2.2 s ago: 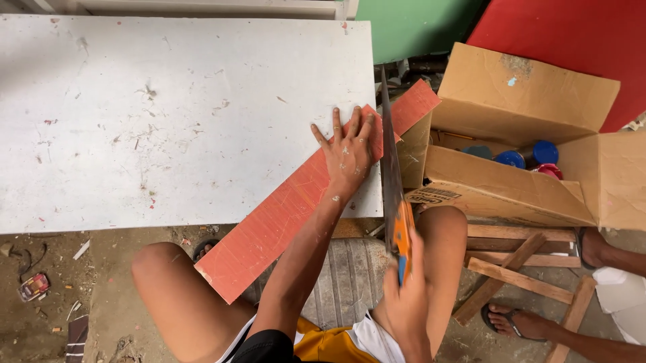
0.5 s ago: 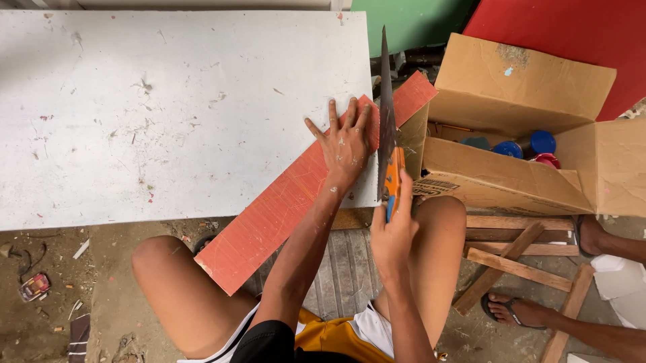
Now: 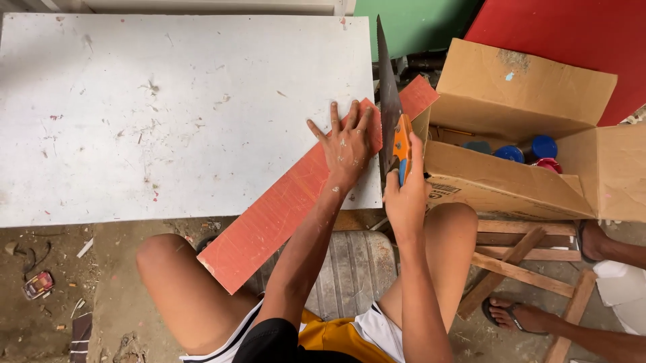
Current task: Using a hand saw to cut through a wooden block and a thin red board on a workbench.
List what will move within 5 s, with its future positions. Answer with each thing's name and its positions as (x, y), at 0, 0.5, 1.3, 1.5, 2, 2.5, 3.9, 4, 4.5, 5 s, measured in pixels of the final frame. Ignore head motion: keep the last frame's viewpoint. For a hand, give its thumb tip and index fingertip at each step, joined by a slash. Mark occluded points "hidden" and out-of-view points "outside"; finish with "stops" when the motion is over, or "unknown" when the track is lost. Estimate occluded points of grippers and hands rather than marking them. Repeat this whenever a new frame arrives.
hand saw with orange and blue handle: (393, 111) (391, 111) (393, 151) (389, 108) (399, 100) (398, 141) (396, 119) (396, 106) (392, 125) (399, 140)
right hand: (398, 172)/(412, 136) (394, 174)/(403, 136) (396, 218)/(413, 176) (394, 160)/(406, 118) (406, 164)/(422, 127) (402, 204)/(416, 165) (404, 180)/(416, 142) (404, 163)/(416, 126) (398, 194)/(409, 155) (406, 209)/(421, 172)

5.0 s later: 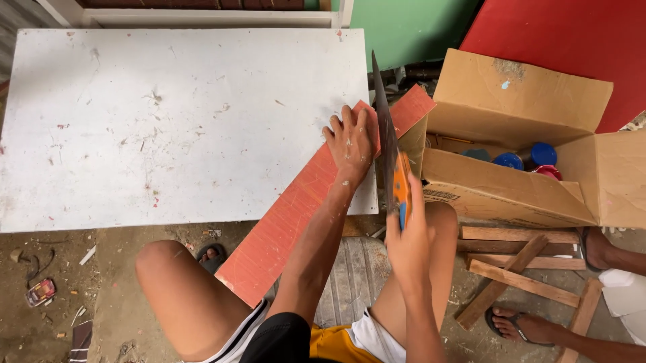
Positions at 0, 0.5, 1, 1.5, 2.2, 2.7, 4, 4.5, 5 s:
hand saw with orange and blue handle: (391, 144) (392, 163) (401, 174) (433, 157) (410, 153) (406, 155) (391, 129) (398, 174) (388, 121)
left hand: (359, 139)/(362, 120) (351, 134)/(361, 121) (350, 140)/(358, 121) (338, 130)/(352, 121) (333, 132)/(347, 128) (333, 134)/(346, 130) (369, 143)/(367, 129) stops
right hand: (398, 212)/(413, 175) (402, 240)/(407, 197) (416, 250)/(436, 212) (430, 223)/(459, 191) (413, 218)/(429, 185) (409, 216)/(425, 184) (405, 196)/(419, 166) (407, 242)/(431, 206) (393, 182)/(410, 146)

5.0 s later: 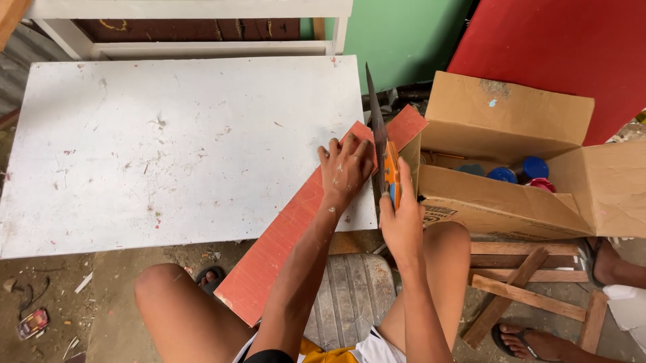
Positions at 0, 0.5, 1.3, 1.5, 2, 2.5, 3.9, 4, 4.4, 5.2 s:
hand saw with orange and blue handle: (383, 139) (382, 121) (376, 118) (380, 130) (376, 122) (393, 200) (386, 154) (394, 164) (392, 160) (396, 157)
left hand: (365, 157)/(364, 146) (364, 158)/(364, 147) (365, 156)/(365, 147) (364, 155)/(363, 147) (364, 157)/(364, 147) (361, 149)/(361, 148) (368, 159)/(366, 147) (353, 151)/(357, 141) (350, 145)/(355, 144) (356, 155)/(360, 153)
right hand: (390, 197)/(405, 162) (393, 153)/(402, 121) (387, 145)/(395, 116) (391, 179)/(406, 147) (388, 157)/(398, 128) (406, 275)/(425, 232) (399, 201)/(415, 169) (407, 214)/(425, 185) (399, 212)/(420, 180) (408, 215)/(436, 185)

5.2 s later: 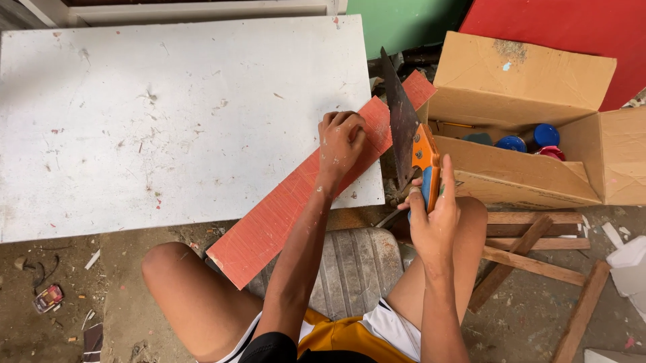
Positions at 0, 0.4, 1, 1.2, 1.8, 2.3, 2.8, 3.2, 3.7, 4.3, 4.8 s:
hand saw with orange and blue handle: (407, 129) (396, 114) (430, 162) (394, 95) (401, 113) (405, 97) (394, 94) (413, 148) (401, 158) (395, 168) (412, 196)
long thin red board: (301, 193) (313, 202) (315, 199) (315, 198) (313, 198) (313, 191) (313, 201) stops
left hand: (362, 127)/(366, 125) (361, 134)/(368, 113) (356, 132)/(368, 109) (362, 131)/(370, 110) (364, 129)/(370, 110) (366, 129)/(375, 111) (358, 137)/(370, 113) (353, 135)/(366, 115) (379, 128)/(369, 117) (372, 124)/(368, 116) (372, 125)/(367, 119)
right hand: (418, 192)/(450, 160) (414, 173)/(431, 139) (467, 225)/(478, 185) (415, 130)/(424, 104) (418, 150)/(425, 117) (413, 150)/(429, 119) (402, 146)/(415, 113) (449, 194)/(461, 158) (408, 238)/(424, 207) (380, 243)/(395, 228) (421, 286)/(441, 255)

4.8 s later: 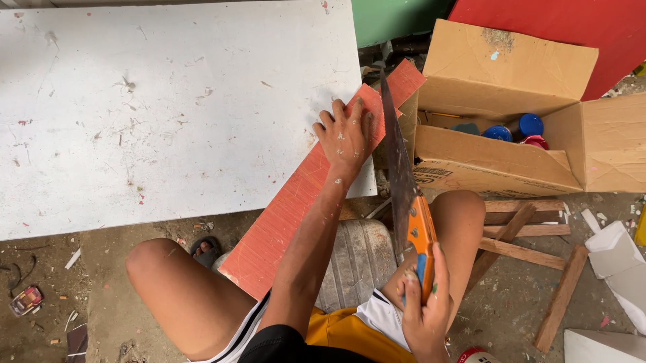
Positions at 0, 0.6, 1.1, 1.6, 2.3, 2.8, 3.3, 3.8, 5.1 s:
hand saw with orange and blue handle: (404, 187) (389, 94) (402, 173) (393, 129) (411, 119) (393, 103) (387, 100) (403, 171) (400, 160)
left hand: (362, 114)/(357, 108) (366, 117)/(357, 105) (365, 118)/(356, 106) (366, 117)/(357, 107) (367, 117)/(358, 109) (359, 129)/(343, 121) (367, 129)/(356, 106) (364, 126)/(354, 103) (363, 124)/(354, 105)
right hand: (413, 276)/(433, 245) (387, 155)/(404, 121) (415, 255)/(438, 221) (400, 202)/(422, 165) (399, 191)/(432, 162) (395, 173)/(419, 141) (393, 172)/(412, 134) (415, 252)/(443, 219) (411, 235)/(434, 201)

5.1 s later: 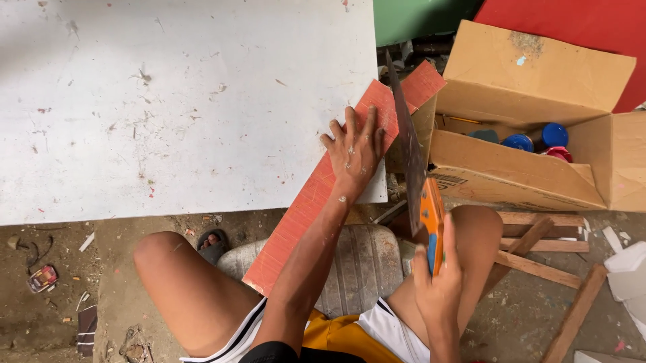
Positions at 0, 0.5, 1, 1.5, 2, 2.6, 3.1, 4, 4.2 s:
hand saw with orange and blue handle: (416, 169) (430, 139) (406, 112) (404, 109) (407, 136) (405, 123) (419, 182) (404, 126) (417, 189)
left hand: (379, 130)/(371, 109) (384, 131)/(379, 111) (387, 139)/(378, 114) (388, 140)/(381, 113) (387, 137)/(379, 112) stops
right hand: (422, 249)/(449, 215) (423, 212)/(460, 182) (414, 185)/(437, 155) (414, 183)/(437, 150) (417, 217)/(438, 182) (416, 198)/(433, 166) (430, 262)/(449, 231) (418, 209)/(433, 172) (430, 280)/(451, 248)

